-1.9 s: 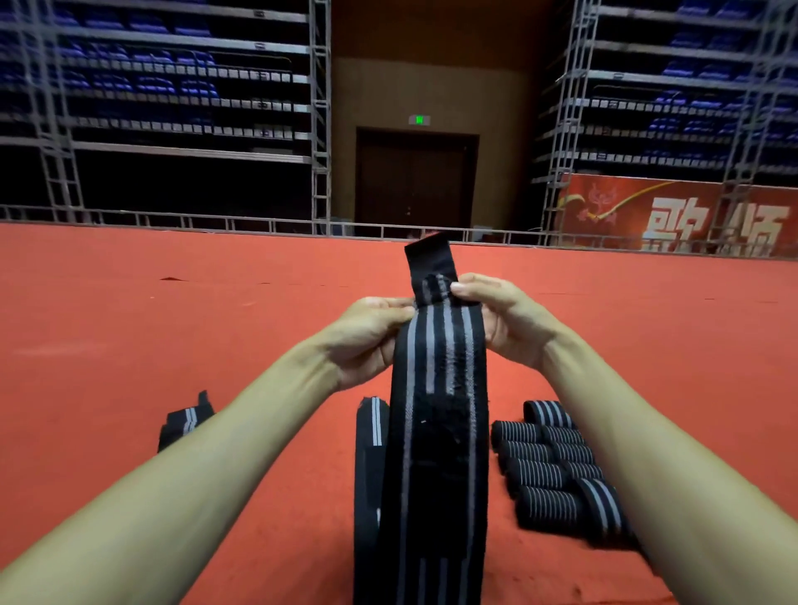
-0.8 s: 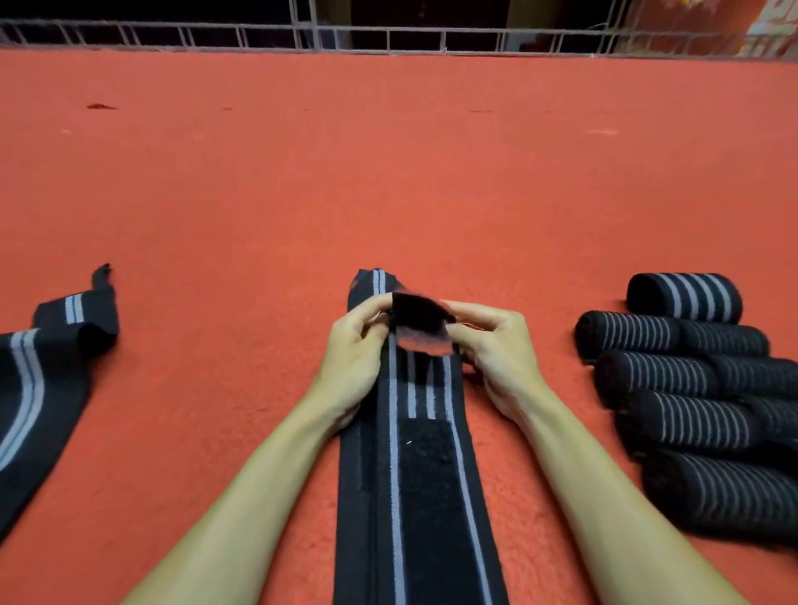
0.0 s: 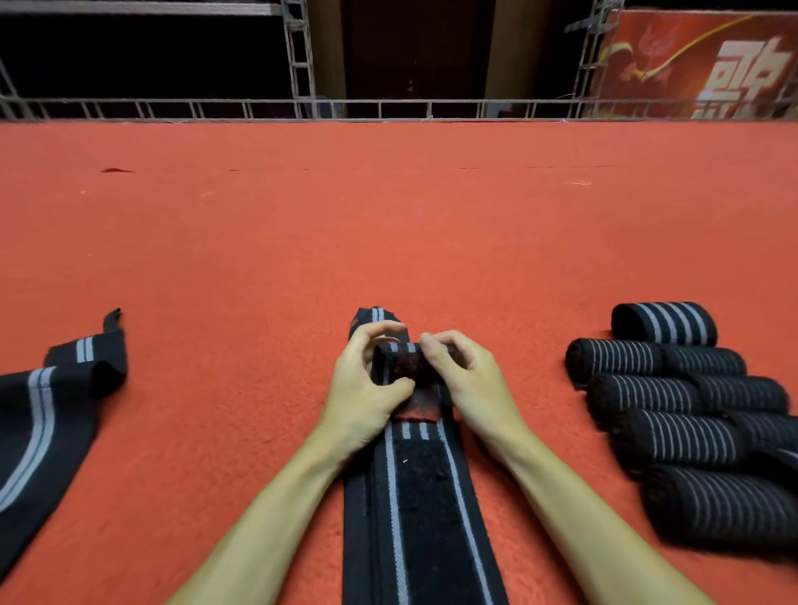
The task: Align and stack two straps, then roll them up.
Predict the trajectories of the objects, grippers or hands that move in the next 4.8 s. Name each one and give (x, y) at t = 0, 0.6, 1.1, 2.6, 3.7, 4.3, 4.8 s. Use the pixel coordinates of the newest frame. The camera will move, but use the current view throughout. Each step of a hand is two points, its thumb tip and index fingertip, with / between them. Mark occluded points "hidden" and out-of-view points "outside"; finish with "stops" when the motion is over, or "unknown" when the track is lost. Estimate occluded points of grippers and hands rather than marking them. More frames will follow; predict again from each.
black wrap with four grey stripes: (430, 462) (434, 461) (431, 456) (433, 446) (431, 442) (414, 399) (427, 383)
left hand: (412, 383)/(407, 331) (422, 351)/(410, 337) (410, 375)/(403, 337) (401, 391)/(408, 342) (417, 383)/(398, 325) (398, 320)/(414, 336) (416, 380)/(416, 328)
right hand: (418, 337)/(412, 352) (419, 367)/(429, 347) (432, 328)/(425, 323) (436, 319)/(417, 336) (430, 325)/(419, 338) (429, 375)/(433, 327) (458, 312)/(437, 314)

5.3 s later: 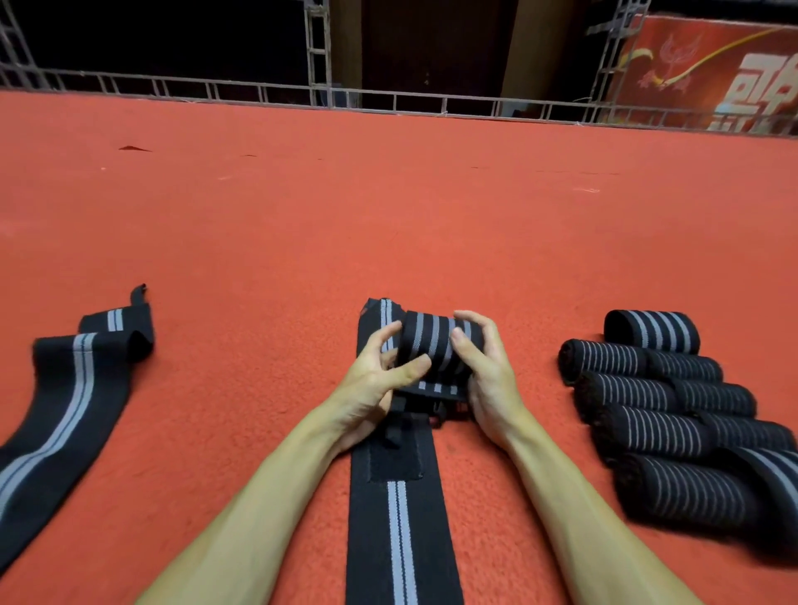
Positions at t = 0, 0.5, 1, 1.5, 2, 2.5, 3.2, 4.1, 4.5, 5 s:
black wrap with four grey stripes: (436, 349) (466, 329) (573, 284) (568, 318) (576, 312) stops
black strap with double grey stripe: (69, 412) (69, 412) (69, 412) (69, 412) (69, 412) outside (182, 511) (227, 516) (324, 520) (280, 500)
left hand: (429, 363)/(410, 324) (454, 333)/(450, 316) (564, 291)/(551, 277) (567, 319)/(542, 316) (418, 345)/(430, 328) (45, 407)/(10, 378) (207, 456)/(203, 433) (244, 341)/(284, 312) (362, 398)/(351, 412) (310, 452)/(325, 430)
right hand: (449, 329)/(450, 313) (473, 343)/(480, 302) (595, 265)/(595, 257) (600, 297)/(589, 299) (494, 355)/(478, 342) (238, 410)/(246, 390) (256, 398)/(274, 370) (313, 415)/(295, 429) (446, 459)/(447, 437) (468, 335)/(470, 355)

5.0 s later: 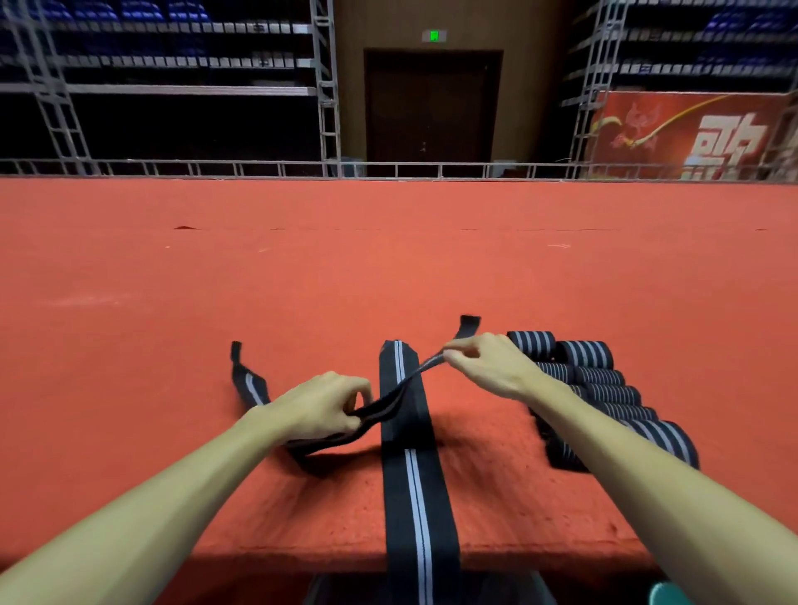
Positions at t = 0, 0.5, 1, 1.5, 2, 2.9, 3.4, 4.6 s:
black strap with double grey stripe: (362, 418) (377, 372) (330, 392) (364, 443) (356, 471) (344, 481) stops
black strap with double grey stripe: (413, 462) (413, 462) (413, 462) (413, 462) (413, 462) (408, 428) (407, 419) (407, 412)
left hand: (362, 421)/(369, 410) (373, 369)/(373, 353) (334, 341)/(358, 326) (347, 383)/(357, 376) (341, 399)/(333, 374) (381, 376)/(387, 372) (385, 357)/(382, 344) (388, 358)/(392, 360)
right hand: (442, 353)/(446, 366) (404, 287)/(414, 269) (373, 259)/(381, 253) (371, 314)/(373, 307) (362, 357)/(366, 355) (409, 349)/(411, 347) (400, 343)/(410, 351) (411, 356)/(419, 332)

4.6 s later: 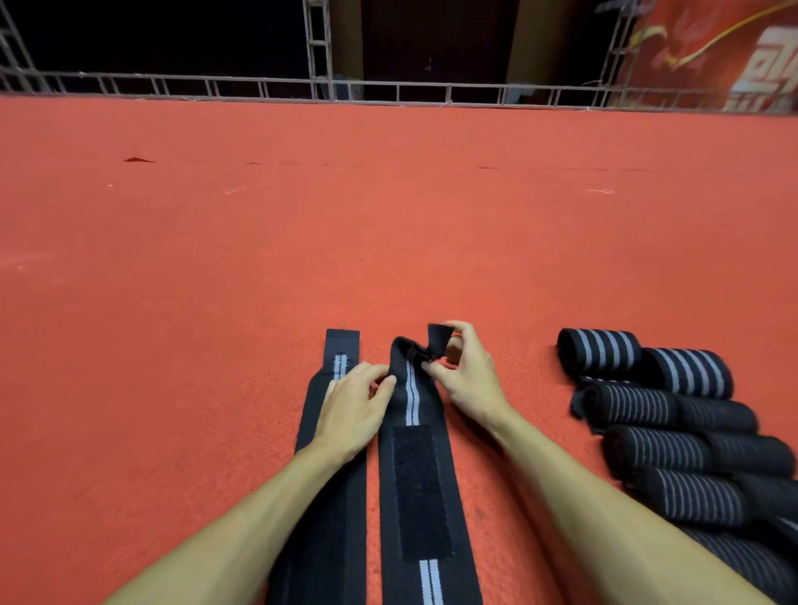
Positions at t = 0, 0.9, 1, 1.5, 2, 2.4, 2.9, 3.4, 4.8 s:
black strap with double grey stripe: (330, 499) (330, 499) (330, 499) (330, 499) hidden hidden hidden (344, 515) (440, 527)
black strap with double grey stripe: (420, 468) outside outside outside (337, 503) (345, 478) (344, 480) (326, 568) (451, 528)
left hand: (392, 373)/(397, 373) outside/(531, 515) outside/(501, 543) (304, 546)/(323, 536) (305, 375)/(310, 372) (318, 363)/(322, 359) (319, 368)/(319, 362) (340, 350)/(350, 349) (420, 385)/(426, 359)
right hand: (426, 367)/(437, 331) (500, 222)/(511, 227) (463, 244)/(484, 253) (369, 391)/(371, 387) (343, 380)/(344, 368) (358, 367)/(357, 364) (351, 375)/(359, 364) (368, 360)/(386, 341) (454, 383)/(446, 358)

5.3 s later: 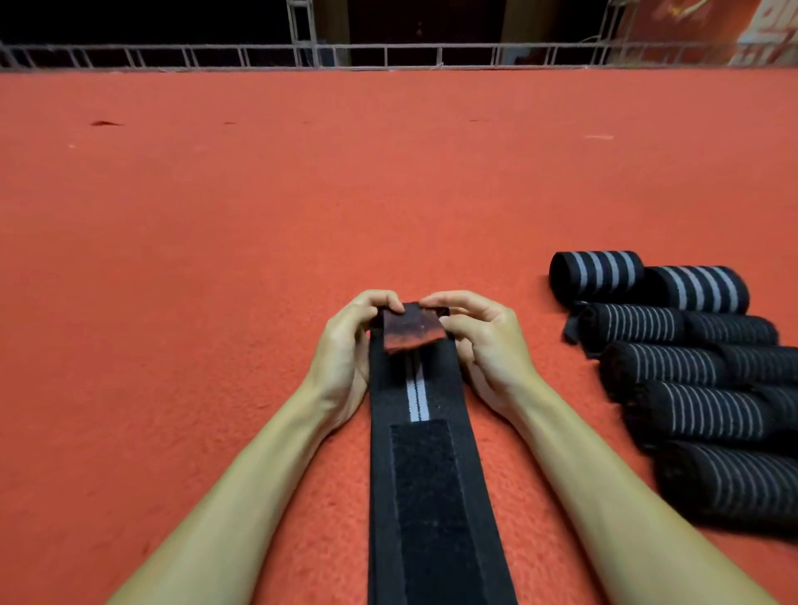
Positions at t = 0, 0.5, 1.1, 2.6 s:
black strap with double grey stripe: (426, 462) (420, 442) (426, 434) (412, 393)
black strap with double grey stripe: (429, 462) (425, 446) (430, 439) (418, 404)
left hand: (387, 310)/(404, 310) (405, 354)/(406, 289) (411, 318)/(413, 311) (407, 333)/(392, 291)
right hand: (435, 325)/(420, 308) (424, 294)/(411, 310) (412, 339)/(421, 308) (425, 312)/(418, 283)

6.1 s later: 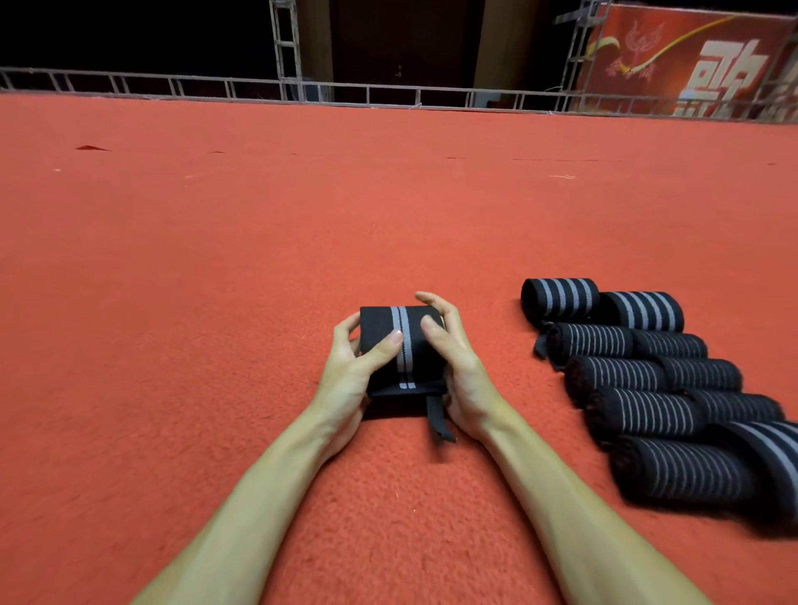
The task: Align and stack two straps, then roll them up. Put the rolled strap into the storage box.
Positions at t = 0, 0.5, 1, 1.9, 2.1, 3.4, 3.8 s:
black strap with double grey stripe: hidden (431, 372) (519, 436) (765, 524) outside outside outside
black strap with double grey stripe: hidden (430, 376) (519, 442) (763, 530) outside outside outside
rolled black wrap with thin stripes: (686, 473) (686, 473) (672, 476) outside outside outside outside

